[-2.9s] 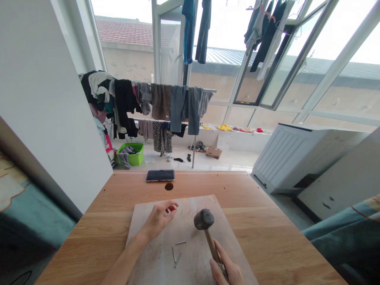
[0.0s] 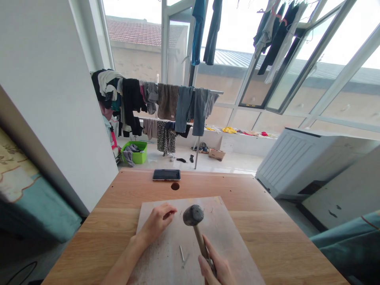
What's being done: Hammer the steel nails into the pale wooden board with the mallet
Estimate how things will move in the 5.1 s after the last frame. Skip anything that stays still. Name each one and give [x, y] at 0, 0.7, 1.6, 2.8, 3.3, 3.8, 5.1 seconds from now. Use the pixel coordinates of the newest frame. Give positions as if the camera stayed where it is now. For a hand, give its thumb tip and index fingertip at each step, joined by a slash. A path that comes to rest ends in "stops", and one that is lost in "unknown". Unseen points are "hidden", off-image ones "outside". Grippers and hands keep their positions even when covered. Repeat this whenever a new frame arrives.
rubber mallet with wooden handle: [199, 234] [189, 225] [206, 237] hidden [186, 227] [208, 243] [207, 225]
steel nail: [182, 253] [182, 253] hidden [163, 214] [164, 215] [168, 210] [168, 210]
steel nail: [186, 260] [186, 260] [186, 260] [186, 260] [186, 260] hidden [160, 206]
left hand: [173, 214]/[177, 215] [173, 214]/[179, 209] [189, 266]/[188, 266] [166, 214]/[170, 204] [168, 215]/[171, 208] unknown
right hand: [203, 254]/[199, 236] [189, 241]/[189, 223] [209, 258]/[207, 241] unknown

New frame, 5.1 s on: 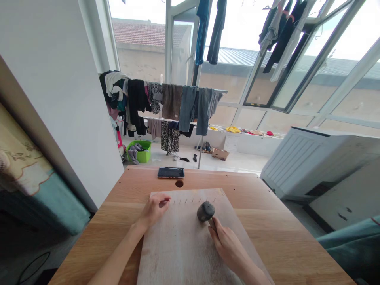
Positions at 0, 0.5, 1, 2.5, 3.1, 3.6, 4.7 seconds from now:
rubber mallet with wooden handle: [211, 222] [197, 219] [174, 209] [221, 236] stops
pale wooden board: [196, 237] [196, 237] [196, 237] [224, 236] [259, 237] [206, 237] [204, 231]
steel nail: [166, 201] [164, 203] [162, 204] [203, 200] [203, 200] [203, 200] hidden
left hand: [167, 202]/[171, 202] [166, 204]/[168, 204] [163, 205]/[168, 197] [186, 262]/[194, 249] [232, 251]/[235, 240] unknown
right hand: [211, 227]/[208, 225] [192, 219]/[192, 225] [171, 212]/[170, 215] [281, 254]/[275, 241] [331, 269]/[327, 255] [266, 245]/[261, 235] [209, 200]/[209, 197]

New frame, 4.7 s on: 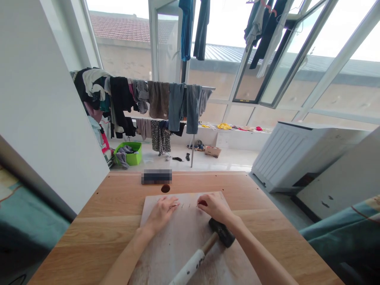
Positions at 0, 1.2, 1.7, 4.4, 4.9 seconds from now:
rubber mallet with wooden handle: [207, 246] [207, 246] [207, 246] hidden [232, 225]
pale wooden board: [191, 240] [191, 242] [139, 249] [180, 244] [180, 244]
left hand: [176, 206]/[181, 201] [137, 264]/[143, 247] [75, 266]/[81, 252] [210, 211]/[216, 211] [209, 211]/[212, 205]
right hand: [196, 206]/[197, 202] [242, 241]/[239, 231] [193, 258]/[190, 237] unknown

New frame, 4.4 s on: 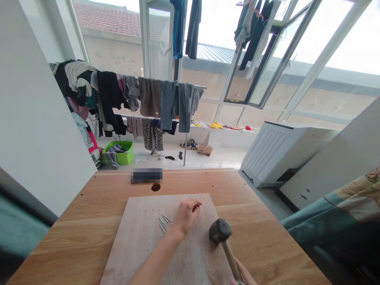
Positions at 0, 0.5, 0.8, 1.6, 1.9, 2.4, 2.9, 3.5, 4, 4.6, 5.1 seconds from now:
rubber mallet with wooden handle: hidden [219, 220] [219, 221] [218, 225] [217, 225] [218, 225] [219, 225] [220, 227] [219, 230] [217, 233] [213, 231]
steel nail: hidden hidden hidden hidden [177, 215] [188, 202] [189, 205] [189, 207] stops
left hand: [199, 208]/[204, 207] [198, 208]/[201, 201] [198, 208]/[204, 202] [180, 213]/[185, 210] [170, 231]/[172, 233] [190, 202]/[193, 201] [188, 207]/[194, 207] [189, 208]/[194, 202] [189, 208]/[194, 198] [186, 208]/[189, 201] [164, 223]/[167, 226]

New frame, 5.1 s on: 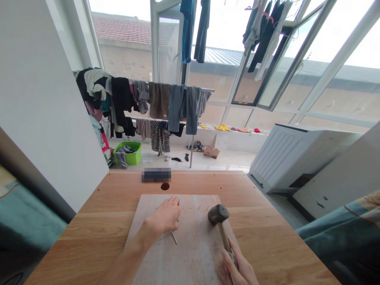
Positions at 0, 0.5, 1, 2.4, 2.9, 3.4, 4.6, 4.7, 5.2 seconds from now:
rubber mallet with wooden handle: [223, 233] [224, 234] [225, 232] hidden hidden [208, 233] [201, 234] stops
steel nail: hidden hidden hidden hidden hidden hidden [173, 217] [176, 207] [172, 206]
steel nail: [178, 207] [190, 204] [189, 206] stops
steel nail: hidden hidden hidden [173, 214] [181, 202] [181, 205] [184, 207] stops
left hand: [174, 221]/[177, 223] [193, 206]/[196, 205] [191, 209]/[194, 208] [168, 233]/[170, 232] [185, 204]/[188, 203] [183, 208]/[185, 207] [169, 229]/[173, 230] [175, 212]/[180, 209] [176, 206]/[179, 206]

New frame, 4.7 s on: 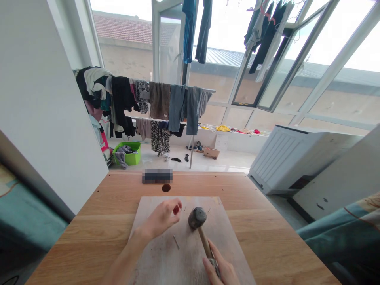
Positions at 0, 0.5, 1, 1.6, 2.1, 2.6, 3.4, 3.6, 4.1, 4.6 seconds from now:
rubber mallet with wooden handle: [203, 237] [203, 237] [198, 231] [196, 233] [200, 239] [201, 239] [201, 239] [199, 237] [181, 221] [191, 237]
left hand: [177, 214]/[182, 212] [177, 208]/[180, 208] [177, 209]/[181, 203] [177, 209]/[179, 201] unknown
right hand: [206, 256]/[203, 241] [207, 255]/[204, 242] [201, 250]/[199, 234] [198, 253]/[196, 236] [205, 262]/[201, 245] [204, 258]/[202, 244] [205, 260]/[202, 244] [203, 257]/[200, 241] [181, 236]/[182, 222] [195, 258]/[193, 243]

